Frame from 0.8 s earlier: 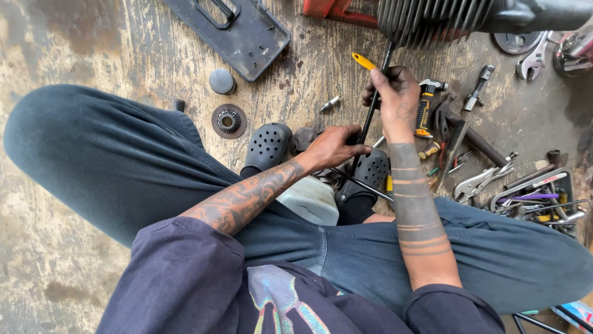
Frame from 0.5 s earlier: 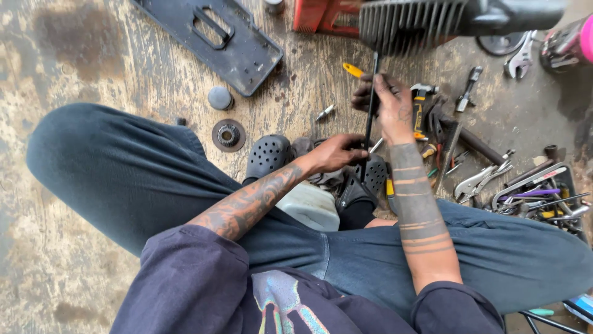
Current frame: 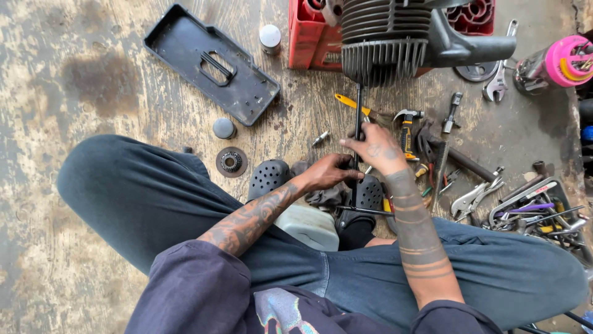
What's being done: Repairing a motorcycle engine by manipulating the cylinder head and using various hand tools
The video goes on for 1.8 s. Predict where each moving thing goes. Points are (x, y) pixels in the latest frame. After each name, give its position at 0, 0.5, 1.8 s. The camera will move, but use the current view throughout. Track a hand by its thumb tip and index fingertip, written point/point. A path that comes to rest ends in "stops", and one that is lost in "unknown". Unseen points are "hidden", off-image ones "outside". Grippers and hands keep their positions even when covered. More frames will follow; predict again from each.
left hand: (363, 173)/(351, 173) (357, 166)/(353, 166) (378, 169)/(360, 174)
right hand: (338, 140)/(355, 130) (351, 126)/(359, 122) (356, 205)/(357, 200)

